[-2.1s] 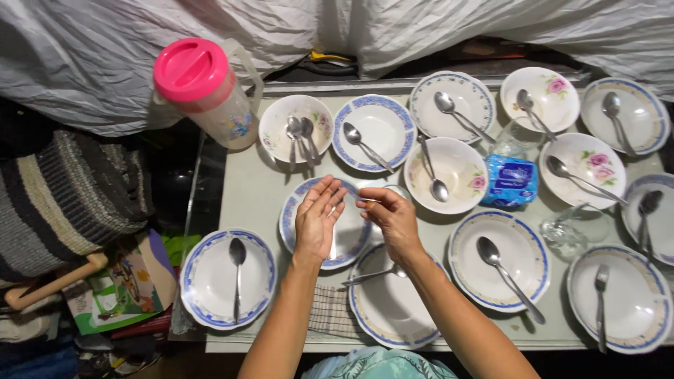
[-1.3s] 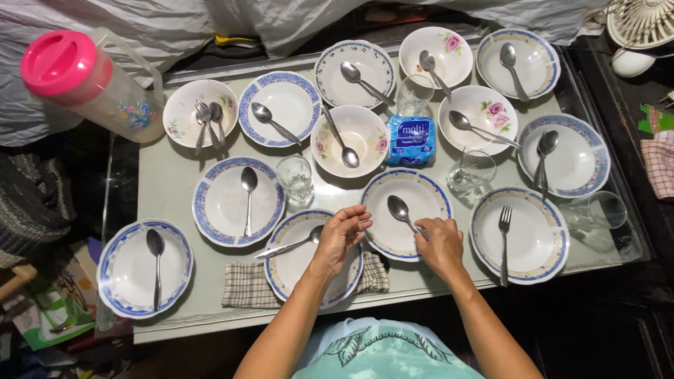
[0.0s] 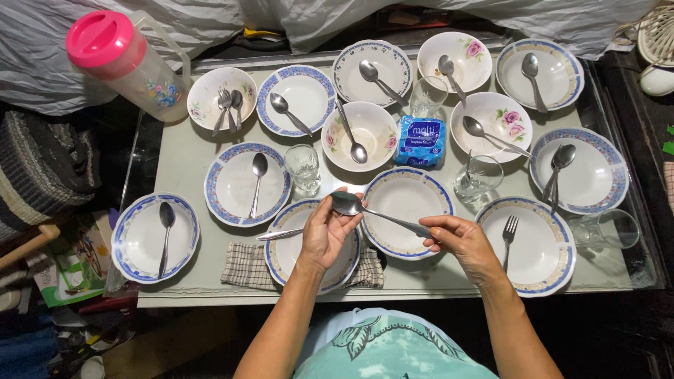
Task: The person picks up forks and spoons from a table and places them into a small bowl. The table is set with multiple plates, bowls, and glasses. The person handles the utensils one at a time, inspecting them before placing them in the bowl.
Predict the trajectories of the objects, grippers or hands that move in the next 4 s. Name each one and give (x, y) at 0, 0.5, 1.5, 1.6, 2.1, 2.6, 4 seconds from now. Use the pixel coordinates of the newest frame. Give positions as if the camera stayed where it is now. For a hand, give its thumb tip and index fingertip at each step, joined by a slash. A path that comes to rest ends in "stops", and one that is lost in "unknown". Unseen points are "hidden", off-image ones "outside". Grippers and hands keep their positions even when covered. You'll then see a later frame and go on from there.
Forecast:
left hand: (328, 197)/(343, 187) (330, 198)/(348, 190) (333, 194)/(355, 189) (333, 194)/(356, 189) (332, 194)/(355, 189) (331, 196)/(350, 190) (347, 215)/(346, 189)
right hand: (433, 230)/(424, 219) (439, 224)/(435, 208) (444, 216)/(432, 204) (444, 216)/(433, 204) (444, 215)/(433, 202) (441, 218)/(431, 204) (431, 232)/(424, 211)

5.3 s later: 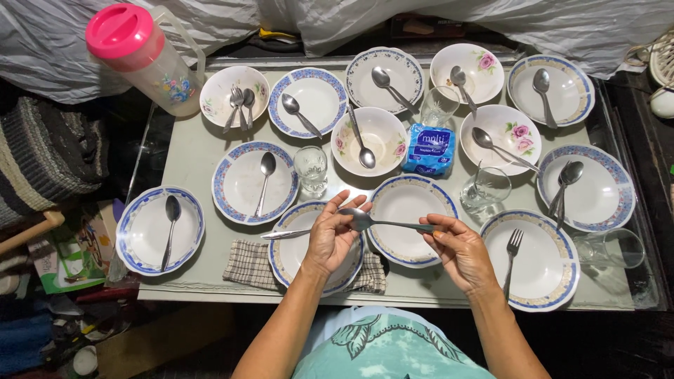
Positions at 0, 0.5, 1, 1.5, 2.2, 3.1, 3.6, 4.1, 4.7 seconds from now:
large metal spoon: (390, 223) (388, 225) (380, 227) (374, 221) (339, 222) (289, 205) (259, 168) (250, 131) (240, 114)
left hand: (348, 219)/(345, 192) (352, 222)/(348, 188) (347, 223)/(341, 184) (325, 198)/(339, 189) (297, 203)/(307, 186) (265, 200)/(264, 176) (229, 149)/(243, 142) (230, 111)/(243, 110) (226, 112)/(247, 116)
right hand: (436, 233)/(432, 215) (434, 239)/(429, 213) (425, 243)/(415, 223) (415, 241)/(406, 223) (380, 232)/(373, 224) (340, 222)/(333, 209) (298, 204)/(297, 187) (270, 167)/(270, 154) (263, 146)/(263, 136)

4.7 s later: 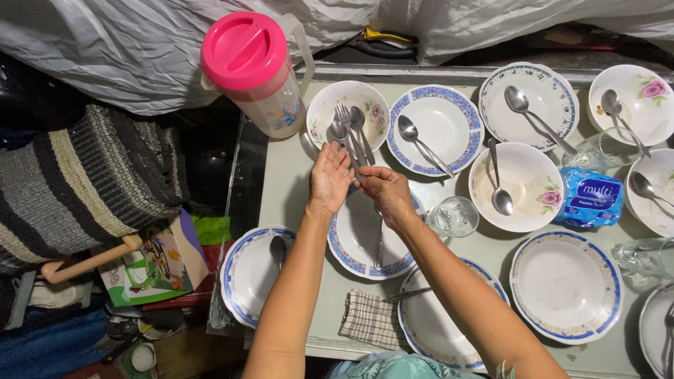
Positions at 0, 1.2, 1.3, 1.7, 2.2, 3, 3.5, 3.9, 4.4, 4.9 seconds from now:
metal fork: (670, 337) (670, 337) (670, 337) (670, 337) (670, 337) (625, 324) (609, 310) (590, 316) (567, 303) (553, 300)
left hand: (321, 141)/(333, 140) (352, 223)/(370, 215) (359, 231)/(378, 223) (397, 246)/(416, 242) (486, 262)/(503, 265) (572, 283)/(582, 293) (548, 263)/(554, 263) (518, 257)/(539, 258) (479, 253)/(503, 250) (470, 260)/(494, 257)
right hand: (364, 184)/(361, 170) (389, 270)/(383, 245) (401, 273)/(396, 248) (477, 283)/(475, 259) (566, 314)/(567, 292) (599, 334)/(594, 324) (595, 339)/(590, 324) (604, 336)/(593, 309) (608, 326)/(591, 305) (601, 318)/(590, 296)

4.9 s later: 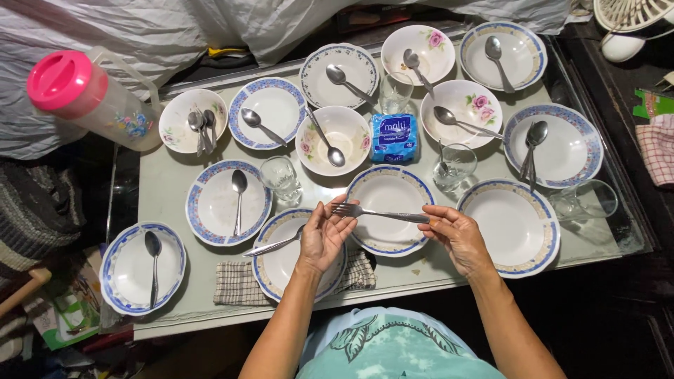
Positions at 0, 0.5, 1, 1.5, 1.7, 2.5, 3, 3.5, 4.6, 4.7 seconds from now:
metal fork: (379, 214) (376, 213) (376, 220) (375, 224) (376, 223) (365, 228) (368, 224) (367, 223) (331, 227) (327, 227)
left hand: (318, 201)/(343, 195) (321, 204)/(339, 197) (337, 222)/(331, 194) (336, 215)/(331, 196) (339, 222)/(329, 194) (336, 216)/(328, 188) (329, 209)/(330, 198) (325, 210)/(325, 197) (280, 209)/(296, 198) (278, 209)/(291, 198)
right hand: (433, 222)/(427, 207) (429, 221)/(423, 208) (423, 225)/(418, 212) (420, 227)/(418, 215) (419, 227)/(416, 213) (407, 238)/(400, 227) (409, 238)/(405, 226) (411, 234)/(406, 223) (377, 233)/(373, 220) (374, 233)/(370, 220)

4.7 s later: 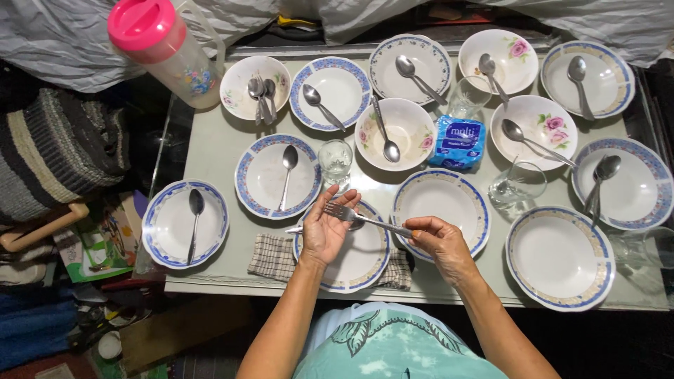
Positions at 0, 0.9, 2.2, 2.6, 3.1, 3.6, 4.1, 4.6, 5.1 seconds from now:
metal fork: (366, 220) (314, 210) (265, 139) (259, 121) (259, 103) stops
small metal spoon: (286, 176) (286, 176) (286, 176) (286, 176) (286, 176) (292, 175) (280, 187) (303, 190) (334, 200)
left hand: (319, 194)/(334, 185) (266, 190)/(285, 182) (254, 126)/(258, 123) (242, 124)/(257, 126) (245, 137)/(261, 134) (274, 166)/(290, 170) (261, 168)/(284, 168) (263, 176)/(290, 172) (288, 186)/(315, 182)
right hand: (413, 235)/(410, 221) (351, 221)/(349, 213) (289, 165)/(288, 153) (277, 147)/(277, 135) (299, 170)/(299, 155) (303, 203)/(299, 191) (305, 211)/(299, 204) (361, 204)/(359, 189) (394, 212)/(390, 197)

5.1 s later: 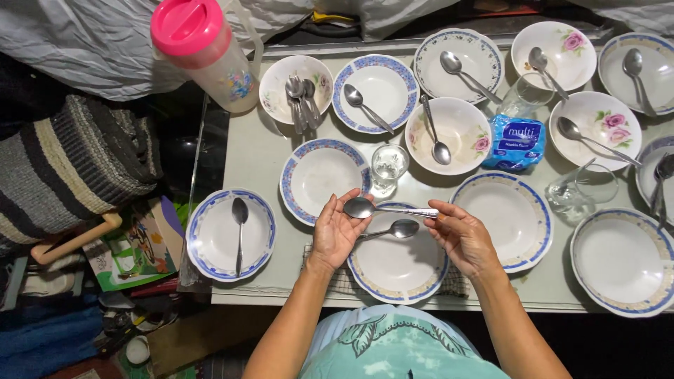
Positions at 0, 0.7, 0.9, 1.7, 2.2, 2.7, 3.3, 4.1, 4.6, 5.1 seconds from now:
small metal spoon: (389, 210) (398, 209) (398, 208) (396, 220) (392, 222) (383, 223) (376, 220) (364, 218) (362, 222) (356, 225)
left hand: (331, 193)/(357, 188) (337, 192)/(364, 188) (337, 193)/(364, 187) (364, 221)/(360, 190) (354, 217)/(352, 197) (349, 230)/(345, 190) (339, 208)/(340, 193) (321, 202)/(332, 192) (332, 217)/(323, 189) (331, 223)/(327, 190)
right hand: (442, 219)/(434, 203) (451, 217)/(441, 202) (450, 217)/(442, 203) (439, 226)/(434, 215) (432, 224)/(430, 214) (422, 227)/(418, 214) (416, 224)/(414, 210) (407, 230)/(404, 218) (402, 233)/(400, 216) (395, 233)/(392, 219)

